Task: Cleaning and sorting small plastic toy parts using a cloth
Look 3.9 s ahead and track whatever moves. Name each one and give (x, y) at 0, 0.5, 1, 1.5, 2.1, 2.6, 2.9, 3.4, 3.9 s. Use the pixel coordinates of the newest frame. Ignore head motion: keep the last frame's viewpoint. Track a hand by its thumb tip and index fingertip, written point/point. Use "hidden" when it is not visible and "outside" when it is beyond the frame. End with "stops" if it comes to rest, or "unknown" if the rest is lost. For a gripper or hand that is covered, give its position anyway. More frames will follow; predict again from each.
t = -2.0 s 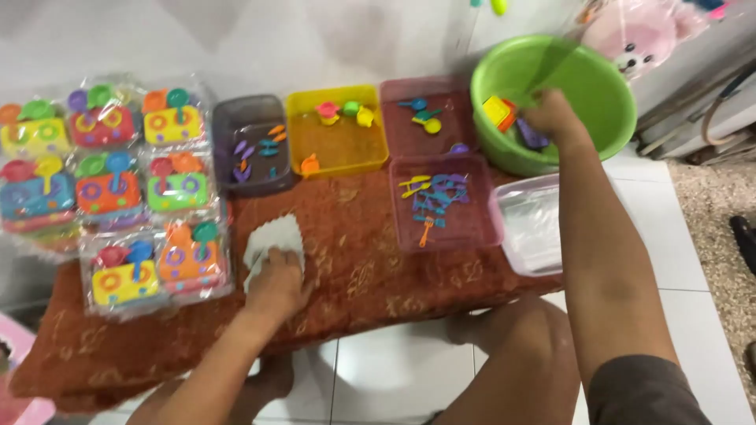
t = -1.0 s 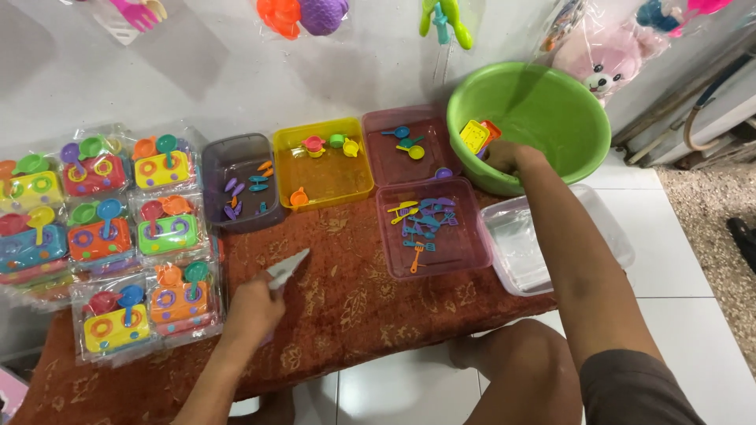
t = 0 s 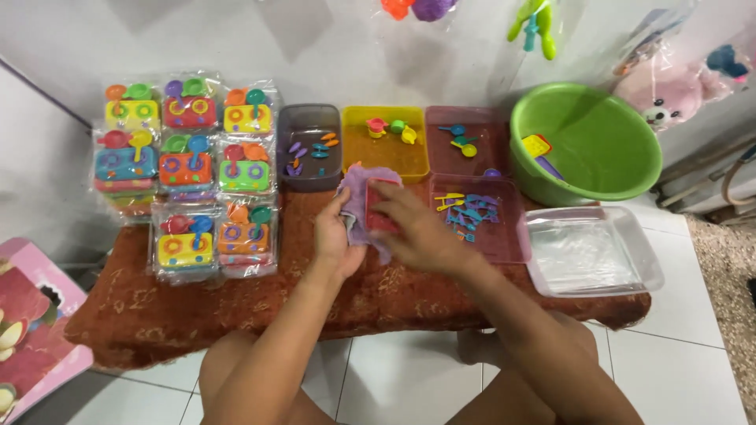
purple and white cloth: (364, 210) (371, 217) (382, 226) (378, 242) (372, 216) (379, 220) (373, 220) (368, 212) (379, 215)
red toy stove with blue burners: (383, 205) (386, 200) (397, 192) (392, 212) (385, 218) (398, 196) (392, 202) (391, 207) (398, 197)
left hand: (347, 189)/(357, 183) (353, 198)/(366, 191) (365, 199)/(384, 193) (362, 194)/(388, 197) (350, 187)/(376, 186) (371, 191)/(385, 201) (373, 195)/(380, 205) (354, 188)/(364, 190) (362, 196)/(374, 200)
right hand: (376, 234)/(371, 209) (379, 231)/(380, 191) (386, 220)/(389, 181) (391, 245)/(380, 199) (379, 253)/(375, 194) (383, 223)/(390, 180) (380, 238)/(378, 201) (385, 229)/(382, 197) (385, 214)/(392, 182)

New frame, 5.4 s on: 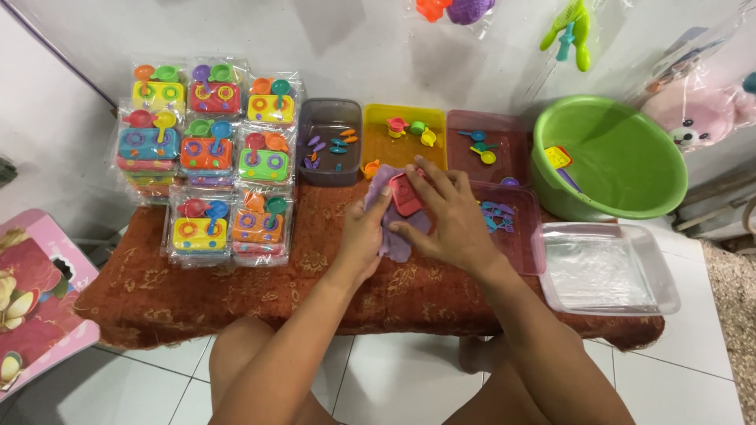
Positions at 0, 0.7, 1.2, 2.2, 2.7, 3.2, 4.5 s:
purple and white cloth: (393, 218) (394, 213) (395, 192) (409, 166) (406, 169) (410, 168) (390, 178)
red toy stove with blue burners: (406, 194) (408, 199) (400, 201) (403, 192) (386, 193) (387, 189) (377, 198)
left hand: (386, 194)/(391, 206) (389, 193)/(398, 213) (401, 187)/(391, 179) (415, 203)/(389, 168) (375, 184)/(390, 173) (375, 178)/(393, 180) (355, 166)/(389, 177)
right hand: (389, 228)/(405, 170) (394, 219)/(404, 181) (417, 185)/(423, 176) (428, 180)/(415, 192) (409, 200)/(397, 186) (411, 199)/(398, 195) (398, 213)/(395, 207)

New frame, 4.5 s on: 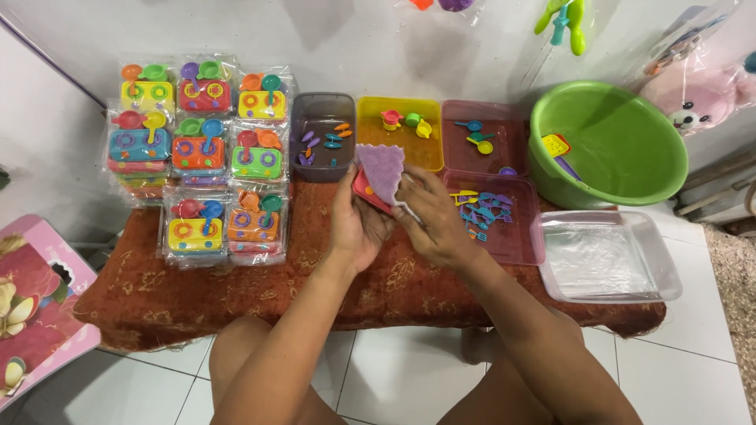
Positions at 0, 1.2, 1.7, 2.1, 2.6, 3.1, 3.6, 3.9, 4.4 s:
purple and white cloth: (383, 171) (404, 160) (396, 154) (397, 159) (399, 166) (406, 165) (412, 169) (401, 172) (379, 173)
red toy stove with blue burners: (371, 191) (395, 194) (383, 187) (375, 186) (380, 190) (395, 198) (397, 198) (401, 203) (368, 189)
left hand: (347, 160)/(383, 170) (391, 191)/(394, 166) (370, 180)/(383, 163) (355, 180)/(374, 164) (367, 184)/(377, 170) (384, 192)/(393, 182) (386, 193)/(393, 179) (397, 188)/(404, 190) (354, 173)/(373, 170)
right hand: (392, 207)/(389, 200) (420, 183)/(404, 181) (411, 184)/(397, 176) (411, 186)/(398, 186) (410, 188)/(398, 191) (420, 184)/(407, 191) (425, 177)/(413, 192) (417, 186)/(401, 190) (387, 205)/(383, 190)

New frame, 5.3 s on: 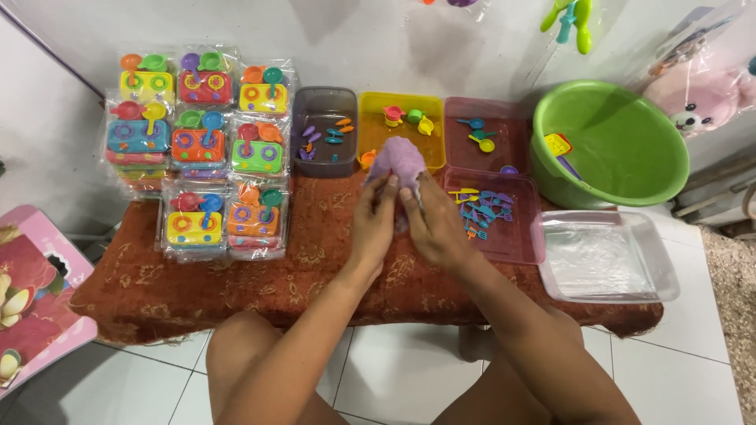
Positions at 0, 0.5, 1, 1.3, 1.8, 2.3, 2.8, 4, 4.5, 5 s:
purple and white cloth: (399, 165) (412, 169) (414, 172) (414, 163) (410, 158) (412, 162) (403, 163) (404, 163) (401, 165) (405, 173)
red toy stove with blue burners: (382, 186) (388, 184) (383, 173) (403, 194) (395, 195) (407, 198) (393, 204) (383, 193) (379, 185) (374, 185)
left hand: (395, 179)/(394, 180) (410, 202)/(365, 156) (404, 195)/(369, 147) (414, 228)/(404, 164) (411, 212)/(395, 157) (413, 216)/(408, 158) (394, 203)/(404, 179) (381, 188)/(377, 157) (387, 185)/(380, 150) (378, 176)/(367, 148)
right hand: (405, 195)/(401, 176) (423, 186)/(413, 213) (429, 180)/(419, 209) (413, 192)/(416, 203) (417, 190)/(412, 217) (429, 174)/(421, 198) (409, 198)/(398, 179) (405, 197)/(395, 180) (400, 200)/(391, 182) (431, 175)/(412, 174)

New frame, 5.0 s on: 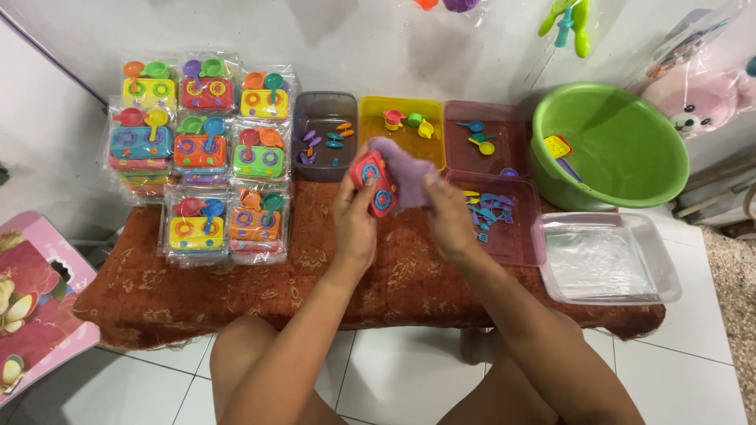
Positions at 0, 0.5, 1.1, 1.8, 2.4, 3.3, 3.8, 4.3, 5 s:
purple and white cloth: (404, 172) (399, 167) (392, 168) (395, 166) (386, 167) (390, 171) (387, 186) (379, 194) (396, 203)
red toy stove with blue burners: (373, 184) (373, 175) (366, 184) (377, 189) (379, 198) (381, 205) (376, 209) (372, 213) (373, 202)
left hand: (377, 175)/(367, 148) (388, 190)/(378, 172) (378, 182)/(358, 171) (392, 189)/(378, 188) (393, 200)/(394, 195) (376, 190)/(399, 186) (363, 174)/(391, 176) (350, 159)/(366, 160) (372, 171)/(380, 174)
right hand: (430, 174)/(412, 173) (398, 198)/(398, 188) (400, 201)/(387, 194) (401, 194)/(389, 176) (397, 201)/(389, 173) (401, 210)/(392, 186) (388, 222)/(376, 194) (375, 232)/(373, 192) (396, 223)/(389, 194)

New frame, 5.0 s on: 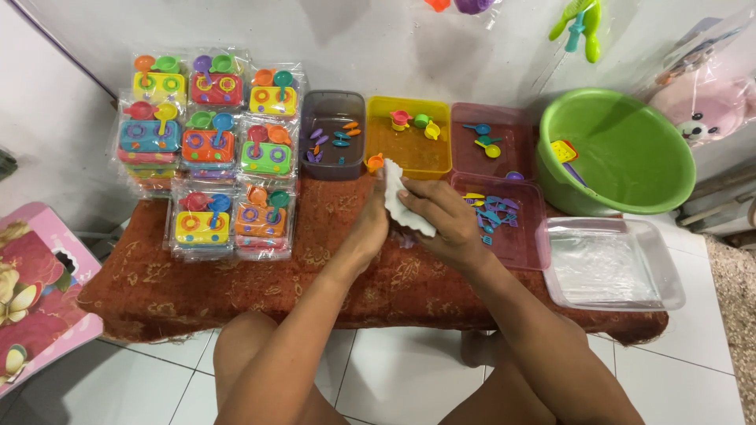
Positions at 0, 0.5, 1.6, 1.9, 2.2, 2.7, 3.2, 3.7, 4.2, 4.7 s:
purple and white cloth: (403, 202) (392, 194) (371, 188) (369, 187) (371, 188) (412, 207) (398, 200) (395, 188) (387, 182) (377, 195)
red toy stove with blue burners: (380, 200) (380, 193) (354, 203) (348, 198) (348, 198) (353, 186) (370, 191) (384, 206) (378, 205) hidden
left hand: (380, 169)/(387, 172) (361, 162)/(397, 172) (317, 171)/(352, 166) (316, 171)/(353, 158) (318, 176)/(353, 157) (312, 168)/(341, 160) (335, 175)/(362, 173) (360, 167)/(382, 172) (359, 170)/(379, 167) (344, 166)/(355, 164)
right hand: (402, 222)/(396, 192) (403, 206)/(388, 180) (379, 216)/(367, 188) (378, 219)/(367, 189) (382, 218)/(370, 190) (421, 179)/(413, 209) (401, 197)/(393, 165) (407, 195)/(388, 183) (398, 201)/(379, 183) (380, 223)/(364, 199)

